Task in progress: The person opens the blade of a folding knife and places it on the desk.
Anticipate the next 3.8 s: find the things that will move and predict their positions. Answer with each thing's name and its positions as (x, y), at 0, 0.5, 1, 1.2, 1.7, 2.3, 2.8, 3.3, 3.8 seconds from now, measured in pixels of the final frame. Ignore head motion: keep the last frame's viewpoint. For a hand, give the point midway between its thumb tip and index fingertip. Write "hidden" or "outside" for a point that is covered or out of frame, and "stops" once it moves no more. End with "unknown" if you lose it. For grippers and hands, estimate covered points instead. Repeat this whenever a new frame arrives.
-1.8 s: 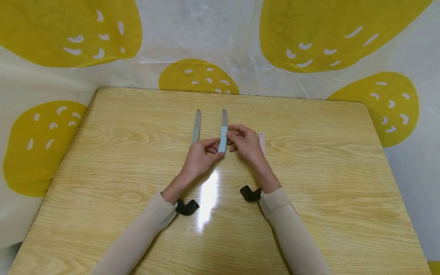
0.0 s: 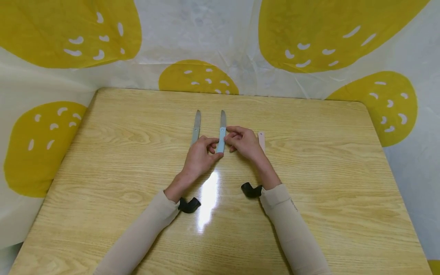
left hand: (225, 148) (225, 149) (224, 146) (225, 144) (230, 143) (242, 147) (251, 151) (256, 152) (258, 153)
right hand: (229, 133) (230, 133) (234, 132) (235, 131) (240, 129) (253, 126) (262, 126) (264, 128) (264, 132)

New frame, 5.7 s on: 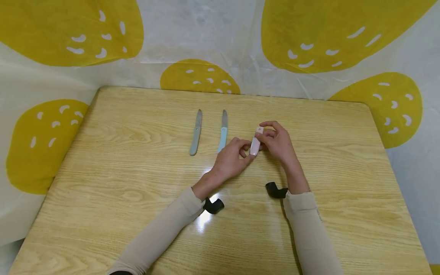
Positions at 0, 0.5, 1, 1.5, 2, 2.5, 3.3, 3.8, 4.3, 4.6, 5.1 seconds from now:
pink folding knife: (256, 141) (255, 139) (254, 139) (256, 137) (255, 136) (254, 135) (253, 135) stops
left hand: (257, 151) (254, 143) (253, 144) (247, 142) (246, 136) (248, 134) (240, 131) (242, 128) (241, 128) (239, 128) (239, 125)

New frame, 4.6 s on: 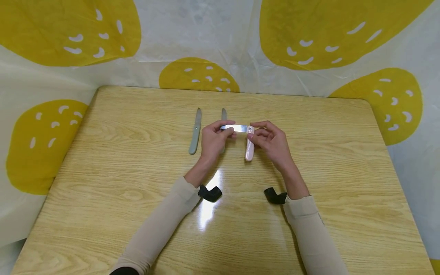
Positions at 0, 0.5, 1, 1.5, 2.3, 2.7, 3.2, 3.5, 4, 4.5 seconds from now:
left hand: (238, 126) (238, 123) (239, 121) (238, 122) (238, 121) (238, 119) (233, 117) stops

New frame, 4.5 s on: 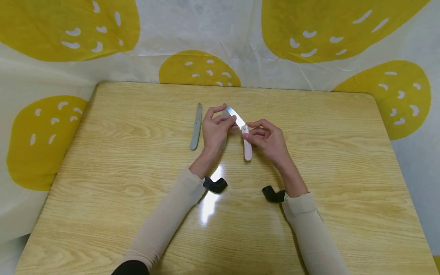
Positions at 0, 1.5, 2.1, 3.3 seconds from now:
pink folding knife: (245, 132) (244, 132) (254, 125) (254, 124)
left hand: (237, 112) (239, 108) (243, 120) (259, 140)
right hand: (250, 130) (249, 131) (259, 123) (260, 121)

